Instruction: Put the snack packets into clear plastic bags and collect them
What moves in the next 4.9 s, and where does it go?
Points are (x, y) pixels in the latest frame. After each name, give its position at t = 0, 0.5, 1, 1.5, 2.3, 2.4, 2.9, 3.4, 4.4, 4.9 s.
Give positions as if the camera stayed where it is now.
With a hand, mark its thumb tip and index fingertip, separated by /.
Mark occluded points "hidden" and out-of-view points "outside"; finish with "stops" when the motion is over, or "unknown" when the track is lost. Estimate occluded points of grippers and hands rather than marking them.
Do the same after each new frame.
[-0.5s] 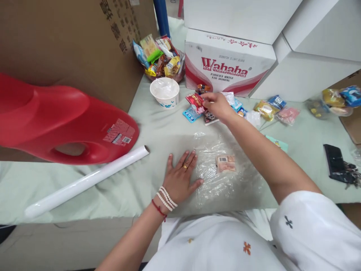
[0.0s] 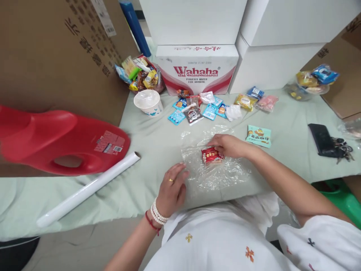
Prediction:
clear plastic bag: (214, 158) (212, 157) (205, 151) (207, 151) (214, 148) (215, 147) (212, 147) (214, 149) (211, 157) (215, 152)
left hand: (181, 183)/(191, 171) (187, 194)/(192, 194) (185, 157)/(184, 159) (181, 160)/(183, 149) (206, 149)/(205, 153) (206, 148)/(205, 152) (210, 163)/(217, 156) (210, 161)/(215, 157) (198, 157)/(192, 158) (209, 157)/(211, 154)
right hand: (218, 147)/(207, 148) (237, 174)/(233, 176) (229, 151)/(218, 141) (214, 141)/(213, 142) (213, 151)/(211, 150) (215, 154)/(214, 153) (215, 150)/(218, 154) (207, 135)/(204, 130) (216, 163)/(204, 168) (217, 162)/(211, 160)

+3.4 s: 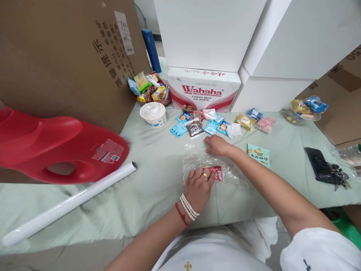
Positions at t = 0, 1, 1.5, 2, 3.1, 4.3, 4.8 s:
clear plastic bag: (213, 166) (210, 174) (214, 169) (214, 168) (262, 133) stops
small red snack packet: (215, 173) (207, 177) (214, 170) (213, 171) hidden hidden hidden
white paper bowl: (153, 114) (153, 114) (153, 114) (153, 114) (153, 114) (210, 191) (218, 192)
crumpled wad of white plastic bags: (152, 111) (152, 111) (152, 111) (152, 111) (152, 111) (212, 202) (246, 128)
left hand: (209, 178)/(214, 174) (197, 173)/(191, 174) (208, 174)/(210, 171) (212, 175)/(207, 169) (152, 187)/(154, 185) (193, 197)/(202, 191) (197, 201)/(210, 196)
right hand: (207, 151)/(204, 145) (215, 181)/(202, 185) (217, 181)/(210, 178) (225, 172)/(222, 172) (267, 133)/(274, 135) (206, 197)/(205, 197) (251, 122)/(247, 123)

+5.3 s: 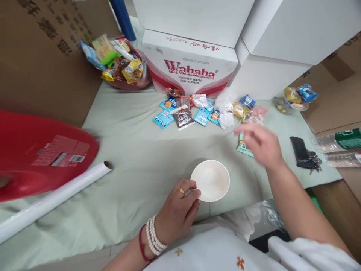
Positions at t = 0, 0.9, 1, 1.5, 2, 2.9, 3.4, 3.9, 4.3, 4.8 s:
white paper bowl: (210, 181) (314, 75) hidden hidden hidden hidden hidden hidden hidden hidden
translucent pink plastic bowl: (127, 73) (127, 73) (127, 73) (127, 73) (126, 72) (195, 103) (256, 171) (310, 152) (295, 145) (279, 136)
heap of assorted snack packets: (115, 59) (115, 59) (115, 59) (115, 59) (115, 59) (169, 132) (171, 120) stops
bagged pink snack packet: (259, 112) (259, 112) (259, 112) (259, 112) (259, 112) (259, 112) (259, 112) (259, 112) (259, 112) (263, 106)
left hand: (193, 199)/(201, 198) (188, 195)/(190, 186) (179, 191)/(182, 183) (142, 101)/(131, 87) (136, 88)/(136, 88) (170, 113)/(165, 116) unknown
right hand: (240, 137)/(233, 131) (349, 62)/(351, 69) (332, 86)/(327, 90) (260, 181)/(259, 177) (261, 179)/(259, 176) (261, 179)/(259, 176) (311, 222)/(285, 181) (301, 178)/(293, 174) unknown

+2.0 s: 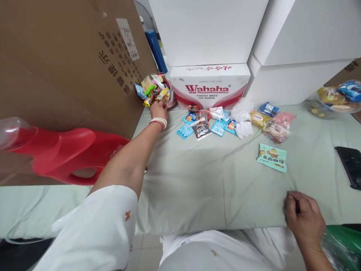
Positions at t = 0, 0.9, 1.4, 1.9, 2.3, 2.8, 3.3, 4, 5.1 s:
translucent pink plastic bowl: (160, 97) (210, 116) (272, 184) (360, 168) (336, 157) (312, 147) stops
heap of assorted snack packets: (154, 90) (190, 141) (192, 130) stops
bagged pink snack packet: (284, 119) (284, 119) (284, 119) (284, 119) (284, 119) (287, 112) (291, 104) (296, 143) (296, 143)
left hand: (166, 108)/(166, 108) (189, 126)/(184, 129) unknown
right hand: (290, 197)/(289, 193) (290, 197)/(288, 194) (352, 261)/(315, 201) (348, 203)/(336, 196) unknown

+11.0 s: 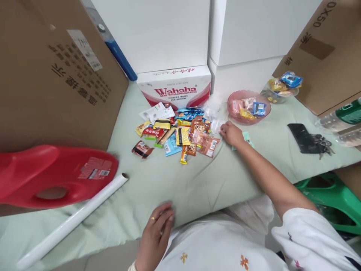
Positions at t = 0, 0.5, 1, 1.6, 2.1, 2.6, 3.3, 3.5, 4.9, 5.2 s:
clear plastic bag: (217, 126) (226, 163) (222, 181) (208, 191) (196, 182) (202, 181) (202, 172) (204, 169) (207, 175) (207, 176)
left hand: (170, 218)/(175, 214) (193, 199)/(195, 201) (217, 187)/(214, 185) (193, 183)/(192, 187) (191, 183)/(192, 186) (167, 183)/(167, 185) (184, 186)/(187, 190) (192, 192)/(193, 194) (194, 174)/(194, 182) (195, 178)/(197, 184)
right hand: (222, 131)/(222, 131) (233, 163)/(233, 162) (226, 180)/(228, 184) (220, 179)/(225, 181) (202, 182)/(207, 185) (238, 167)/(241, 170) (192, 181)/(199, 185) (192, 182)/(196, 188) (213, 189)/(217, 195) (216, 186)/(217, 191)

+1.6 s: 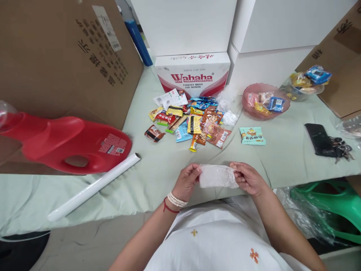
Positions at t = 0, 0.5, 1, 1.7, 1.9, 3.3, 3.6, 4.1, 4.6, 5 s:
clear plastic bag: (218, 176) (208, 166) (213, 167) (214, 158) (216, 155) (217, 162) (217, 162) (208, 169) (220, 173) (219, 164)
left hand: (203, 168)/(200, 173) (201, 168)/(200, 171) (179, 165)/(177, 168) (194, 170)/(195, 174) (201, 176)/(201, 179) (203, 161)/(202, 168) (204, 164)/(205, 171) (183, 163)/(185, 172) (212, 162)/(210, 156) (208, 153)/(203, 160)
right hand: (229, 168)/(233, 171) (212, 167)/(216, 172) (248, 159)/(250, 163) (203, 166)/(208, 171) (203, 166)/(205, 174) (221, 177)/(223, 183) (225, 174)/(224, 179) (228, 172)/(231, 177) (226, 183)/(231, 190) (239, 180)/(242, 187)

